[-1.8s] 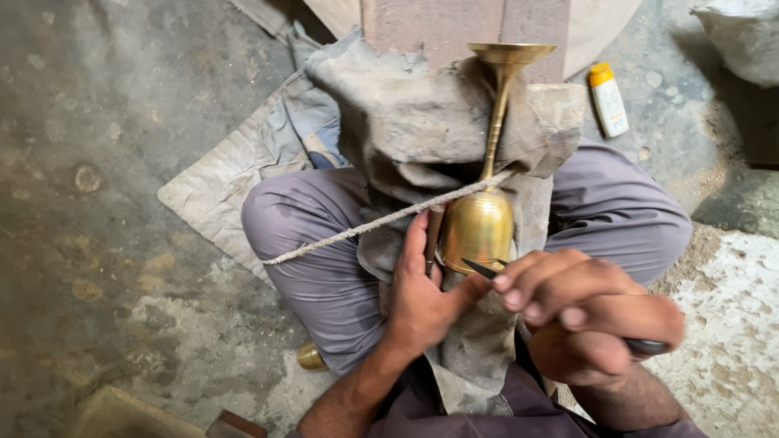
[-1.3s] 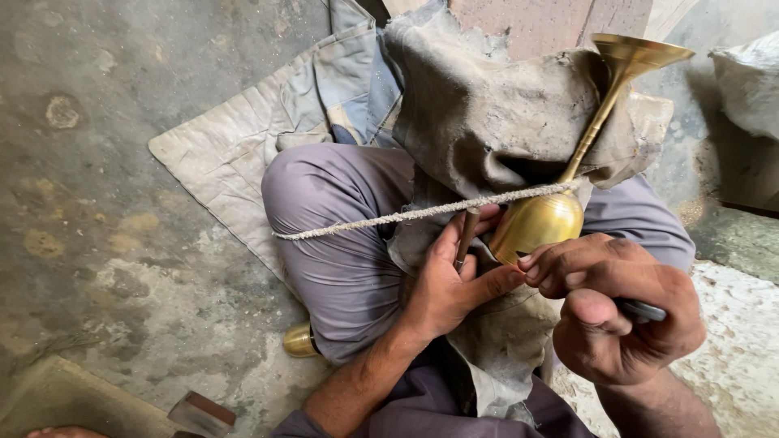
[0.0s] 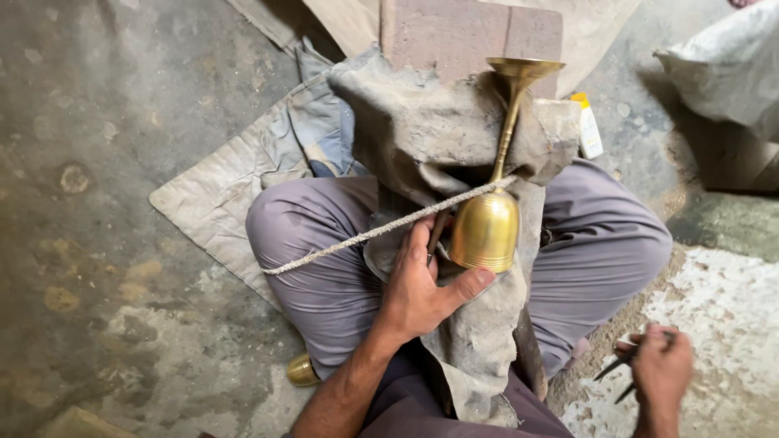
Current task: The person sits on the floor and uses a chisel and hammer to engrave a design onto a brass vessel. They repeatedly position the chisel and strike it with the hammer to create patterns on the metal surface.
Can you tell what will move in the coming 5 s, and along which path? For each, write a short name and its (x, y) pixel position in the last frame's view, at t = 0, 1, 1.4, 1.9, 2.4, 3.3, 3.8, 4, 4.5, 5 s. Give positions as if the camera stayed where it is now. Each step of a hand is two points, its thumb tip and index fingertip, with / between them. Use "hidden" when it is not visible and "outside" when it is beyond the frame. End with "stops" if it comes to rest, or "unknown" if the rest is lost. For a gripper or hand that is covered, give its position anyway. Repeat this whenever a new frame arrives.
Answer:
brass goblet: (495, 185) (489, 200) (489, 200) (489, 200) (489, 200) (489, 200) (483, 199) (479, 196) (485, 201) (492, 200)
small engraving chisel: (435, 237) (559, 253) (557, 256) (559, 260) (559, 268) (553, 300) (621, 294) (641, 304) (580, 250) (575, 220)
left hand: (479, 275)/(441, 214) (452, 306)/(436, 249) (445, 302)/(433, 245) (447, 302)/(434, 245) (446, 304)/(434, 247) (449, 306)/(436, 249) (473, 276)/(439, 224) (457, 264)/(439, 216) (489, 292)/(438, 239) (479, 288)/(442, 237)
right hand: (643, 325)/(642, 328) (522, 250)/(525, 230) (518, 247)/(522, 238) (516, 249)/(525, 245) (519, 260)/(526, 254) (514, 285)/(521, 282) (584, 285)/(584, 287) (607, 294)/(608, 295) (545, 251)/(546, 237) (542, 235)/(539, 227)

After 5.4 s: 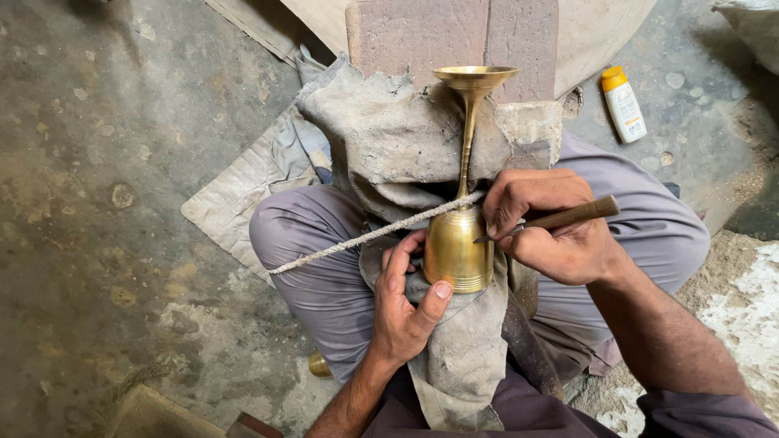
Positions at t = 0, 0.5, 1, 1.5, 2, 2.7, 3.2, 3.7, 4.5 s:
small engraving chisel: (550, 221) (560, 231) (578, 229) (545, 271) (538, 277) (549, 297) (602, 277) (546, 256) (538, 263)
left hand: (448, 288)/(424, 234) (449, 288)/(427, 235) (457, 283)/(432, 229) (439, 272)/(429, 223) (442, 274)/(430, 223) (441, 276)/(432, 223) (468, 290)/(415, 234) (478, 287)/(421, 223) (469, 288)/(421, 224)
right hand: (513, 239)/(513, 235) (528, 246)/(521, 243) (549, 237)/(548, 230) (506, 270)/(510, 260) (490, 269)/(498, 263) (509, 286)/(512, 284) (575, 266)/(574, 255) (524, 249)/(520, 238) (516, 250)/(516, 243)

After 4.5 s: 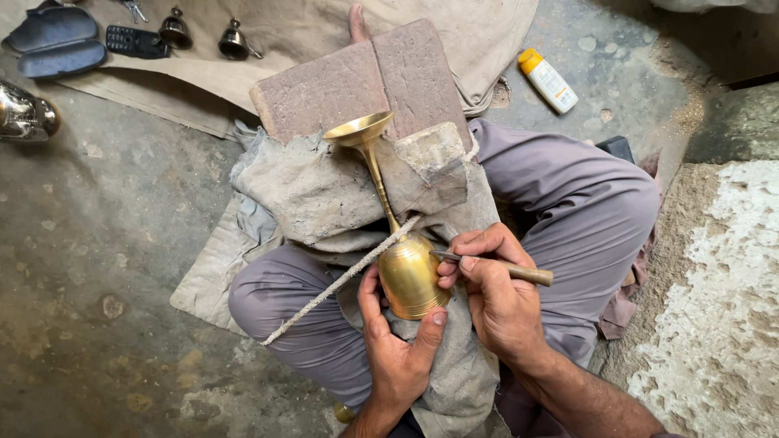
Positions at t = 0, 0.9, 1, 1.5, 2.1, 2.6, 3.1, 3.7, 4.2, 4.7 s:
brass goblet: (396, 231) (404, 228) (406, 228) (417, 221) (424, 220) (426, 221) (420, 222) (414, 223) stops
small engraving chisel: (494, 266) (497, 291) (504, 294) (506, 304) (502, 312) (501, 316) (552, 285) (512, 314) (440, 369) (344, 291)
flat wooden mallet stick: (524, 348) (524, 348) (524, 348) (524, 348) (524, 348) (524, 348) (524, 348) (519, 345) (515, 342) (577, 286)
left hand: (441, 312)/(383, 265) (443, 314)/(384, 265) (445, 313)/(384, 264) (453, 311)/(387, 264) (459, 313)/(389, 265) (463, 313)/(389, 265) (451, 320)/(390, 272) (417, 315)/(398, 267) (441, 368)/(441, 346) (371, 283)/(338, 273)
right hand: (471, 261)/(468, 255) (473, 289)/(467, 281) (476, 289)/(473, 280) (477, 289)/(476, 281) (473, 303)/(469, 298) (471, 314)/(469, 307) (524, 276)/(515, 260) (477, 312)/(489, 284) (521, 352)/(530, 321) (598, 327)/(601, 301)

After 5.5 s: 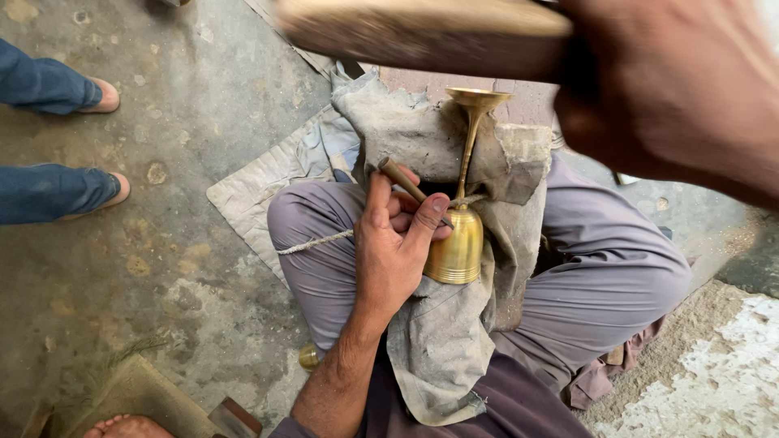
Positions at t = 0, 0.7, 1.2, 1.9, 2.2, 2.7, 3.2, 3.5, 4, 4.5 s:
small engraving chisel: (414, 191) (420, 193) (428, 193) (439, 197) (441, 197) (466, 213) (497, 218) (509, 211) (514, 223) (514, 228)
flat wooden mallet stick: (456, 36) (450, 43) (523, 101) (537, 118) (545, 91) (619, 103) (634, 189) (662, 198) (687, 180) (686, 219)
left hand: (442, 198)/(420, 186) (451, 199)/(426, 196) (458, 203)/(430, 203) (464, 203)/(439, 203) (473, 210)/(444, 208) (491, 224)/(473, 203) (515, 227)/(505, 193) (525, 231)/(514, 191) (530, 240)/(518, 207) (528, 244)/(516, 222)
right hand: (595, 77)/(571, 39) (571, 68)/(534, 36) (616, 55)/(582, 37) (630, 99)/(617, 65) (666, 111)/(635, 55) (682, 153)/(679, 94) (717, 203)/(717, 149) (719, 221)/(732, 161) (714, 237)/(731, 185) (723, 235)/(761, 187)

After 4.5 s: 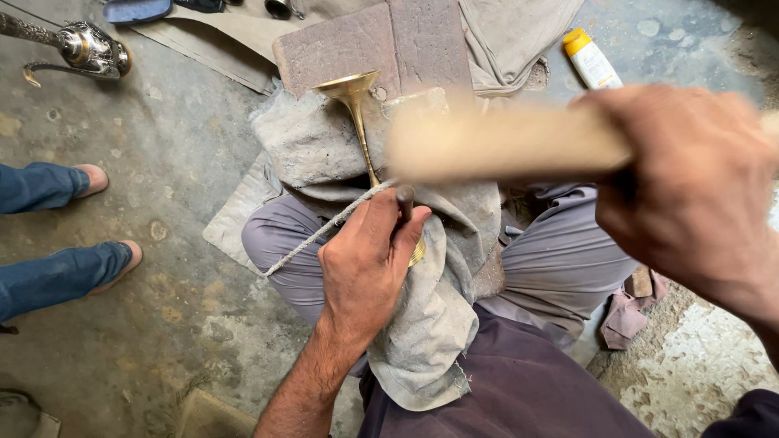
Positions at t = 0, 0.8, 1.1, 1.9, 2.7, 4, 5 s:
small engraving chisel: (405, 207) (428, 202) (434, 192) (444, 188) (439, 194) (377, 163) (386, 173)
flat wooden mallet stick: (560, 137) (592, 158) (616, 114) (591, 164) (591, 151) (611, 189) (604, 174)
left hand: (425, 218)/(404, 200) (439, 215)/(420, 193) (442, 214)/(422, 194) (449, 214)/(430, 193) (442, 220)/(422, 199) (378, 194)/(388, 155) (371, 191)/(381, 172)
right hand: (606, 140)/(611, 77) (621, 160)/(604, 129) (613, 164)/(609, 125) (610, 177)/(594, 136) (605, 196)/(594, 153) (565, 246)/(600, 202) (570, 213)/(589, 161)

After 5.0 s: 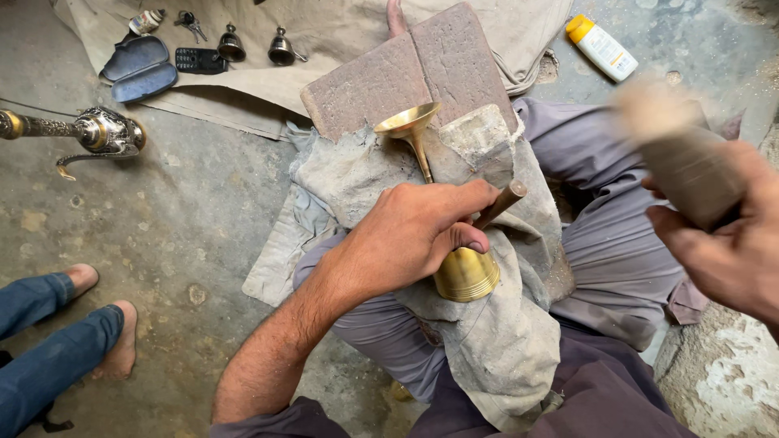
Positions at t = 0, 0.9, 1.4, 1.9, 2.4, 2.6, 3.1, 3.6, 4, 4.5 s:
small engraving chisel: (493, 211) (470, 224) (458, 234) (440, 235) (422, 260) (388, 273) (392, 260) (516, 227) (527, 226) (509, 225)
flat wooden mallet stick: (694, 170) (705, 97) (638, 155) (625, 111) (561, 201) (483, 245) (528, 221) (658, 214) (695, 208) (722, 147)
left hand: (478, 230)/(489, 210) (463, 250)/(471, 218) (451, 253)/(460, 221) (433, 250)/(441, 229) (419, 262)/(420, 252) (415, 277)/(407, 271) (425, 273)/(410, 257) (515, 257)/(512, 221) (510, 250)/(516, 223) (484, 246)/(500, 225)
right hand: (663, 213)/(674, 160) (665, 184)/(654, 139) (692, 172)/(664, 131) (677, 159)/(628, 113) (634, 206)/(588, 158) (488, 283)/(501, 216) (504, 268)/(511, 229) (656, 261)/(681, 205) (669, 235)/(698, 189) (654, 222)/(671, 167)

